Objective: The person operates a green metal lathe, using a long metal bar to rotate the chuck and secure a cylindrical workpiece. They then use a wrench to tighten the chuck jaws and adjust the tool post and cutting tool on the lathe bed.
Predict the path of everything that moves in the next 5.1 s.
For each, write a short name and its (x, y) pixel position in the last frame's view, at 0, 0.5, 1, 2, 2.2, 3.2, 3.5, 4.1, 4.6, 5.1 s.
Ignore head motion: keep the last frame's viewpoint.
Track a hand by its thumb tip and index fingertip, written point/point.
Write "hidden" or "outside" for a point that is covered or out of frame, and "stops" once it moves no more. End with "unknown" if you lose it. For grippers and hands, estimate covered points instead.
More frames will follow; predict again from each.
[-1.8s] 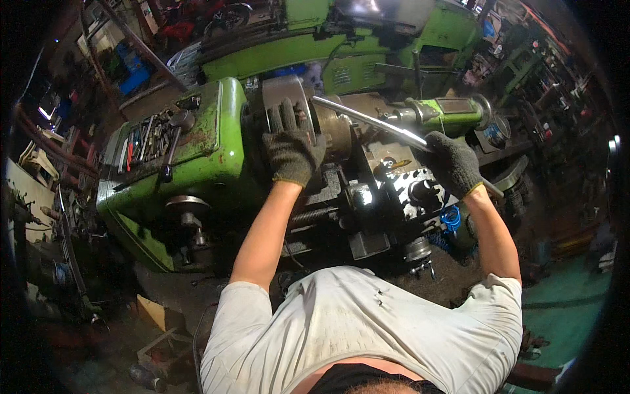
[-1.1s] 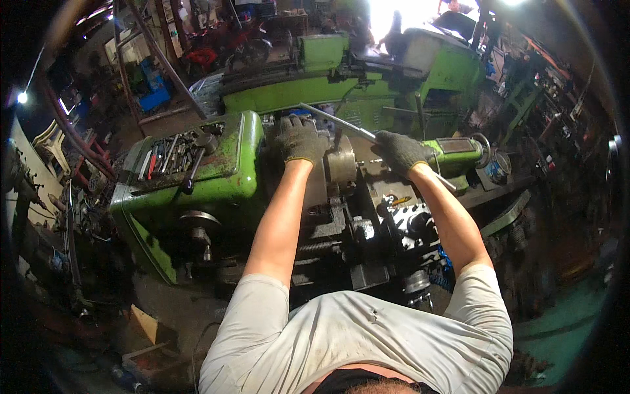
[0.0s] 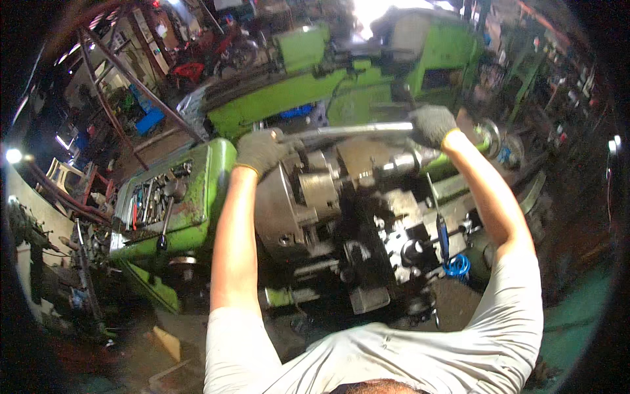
long metal bar wrench: (349, 129) (335, 125) (322, 117) (293, 118) (318, 223) (307, 125) (310, 135) (299, 136) (300, 130) (288, 129)
small hollow metal cylinder: hidden hidden hidden hidden hidden hidden hidden (344, 237) (358, 254) (342, 254)
left hand: (295, 145)/(278, 144) (281, 143)/(264, 141) (293, 142)/(270, 150) (335, 163)/(306, 133) (302, 140)/(293, 134) (318, 157)/(314, 135) (312, 145)/(308, 135) (308, 135)/(305, 127) (308, 131)/(307, 128) (293, 130)/(297, 130)
right hand: (411, 132)/(415, 124) (390, 126)/(397, 113) (369, 87)/(363, 71) (445, 121)/(428, 97) (513, 203)/(506, 180) (355, 158)/(353, 160) (352, 179)/(354, 177) (353, 248)/(356, 237) (345, 255)/(351, 247) (331, 264)/(335, 255)

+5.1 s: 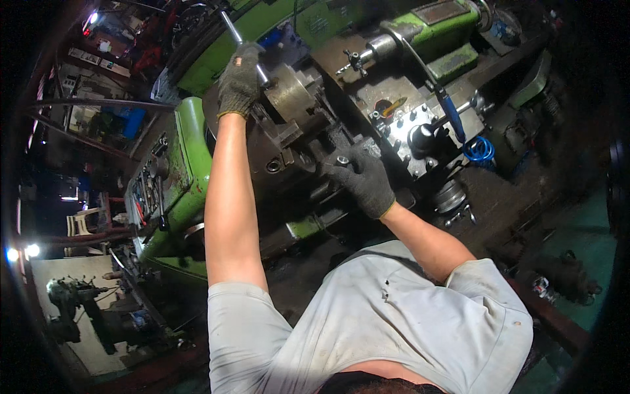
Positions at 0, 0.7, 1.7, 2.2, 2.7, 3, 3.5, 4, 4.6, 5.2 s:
long metal bar wrench: (245, 51) (244, 52) (246, 43) (260, 39) (232, 23) (188, 167) (209, 301) (282, 254) hidden hidden
small hollow metal cylinder: (343, 161) (322, 187) hidden (554, 115) hidden hidden hidden hidden hidden hidden
left hand: (250, 50)/(257, 49) (245, 50)/(256, 51) (271, 45)/(266, 35) (279, 44)/(278, 38) (261, 12)/(253, 11) (103, 123)/(105, 106) (196, 294)/(198, 289) (276, 250)/(282, 248) (282, 224)/(284, 220) (424, 183)/(427, 182)
right hand: (332, 175)/(336, 164) (323, 199)/(315, 179) unknown

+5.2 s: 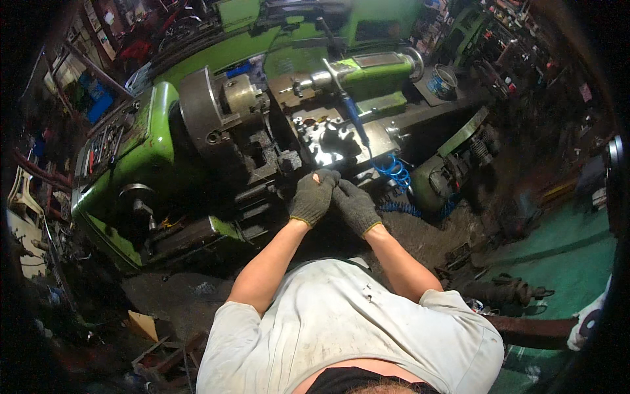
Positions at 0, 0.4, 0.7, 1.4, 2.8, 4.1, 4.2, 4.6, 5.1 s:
gray knit work glove: (355, 206) (397, 203) (414, 217) (444, 200) (434, 116) (402, 53) (401, 57) (407, 54) (407, 54)
left hand: (330, 175)/(334, 177) (375, 176)/(373, 173) (402, 194)/(407, 190) (426, 178)/(419, 180) (408, 101)/(411, 109) (403, 47)/(397, 48) (401, 53)/(394, 54) (408, 60)/(401, 51) (425, 78)/(420, 63)
right hand: (332, 190)/(331, 179) (405, 185)/(389, 178) (426, 197)/(413, 187) (461, 177)/(451, 170) (438, 99)/(426, 96) (389, 63)/(384, 52) (391, 67)/(384, 57) (419, 66)/(418, 62) (411, 55)/(412, 57)

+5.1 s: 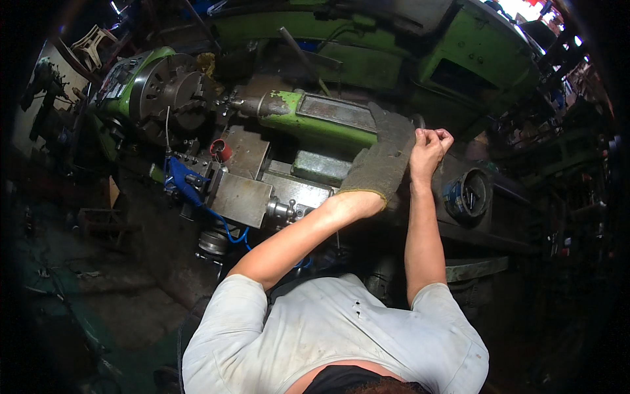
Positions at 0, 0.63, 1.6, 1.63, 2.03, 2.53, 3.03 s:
left hand: (390, 177)/(402, 150) (383, 187)/(387, 165) (381, 199)/(386, 179) (382, 200)/(387, 180) (373, 201)/(377, 182) (375, 202)/(387, 179) (362, 189)/(375, 179)
right hand: (413, 131)/(416, 134) (401, 133)/(406, 134) (396, 139)/(401, 141) (396, 138)/(401, 139) (369, 153)/(374, 152) (365, 149)/(369, 149) (389, 140)/(397, 126)

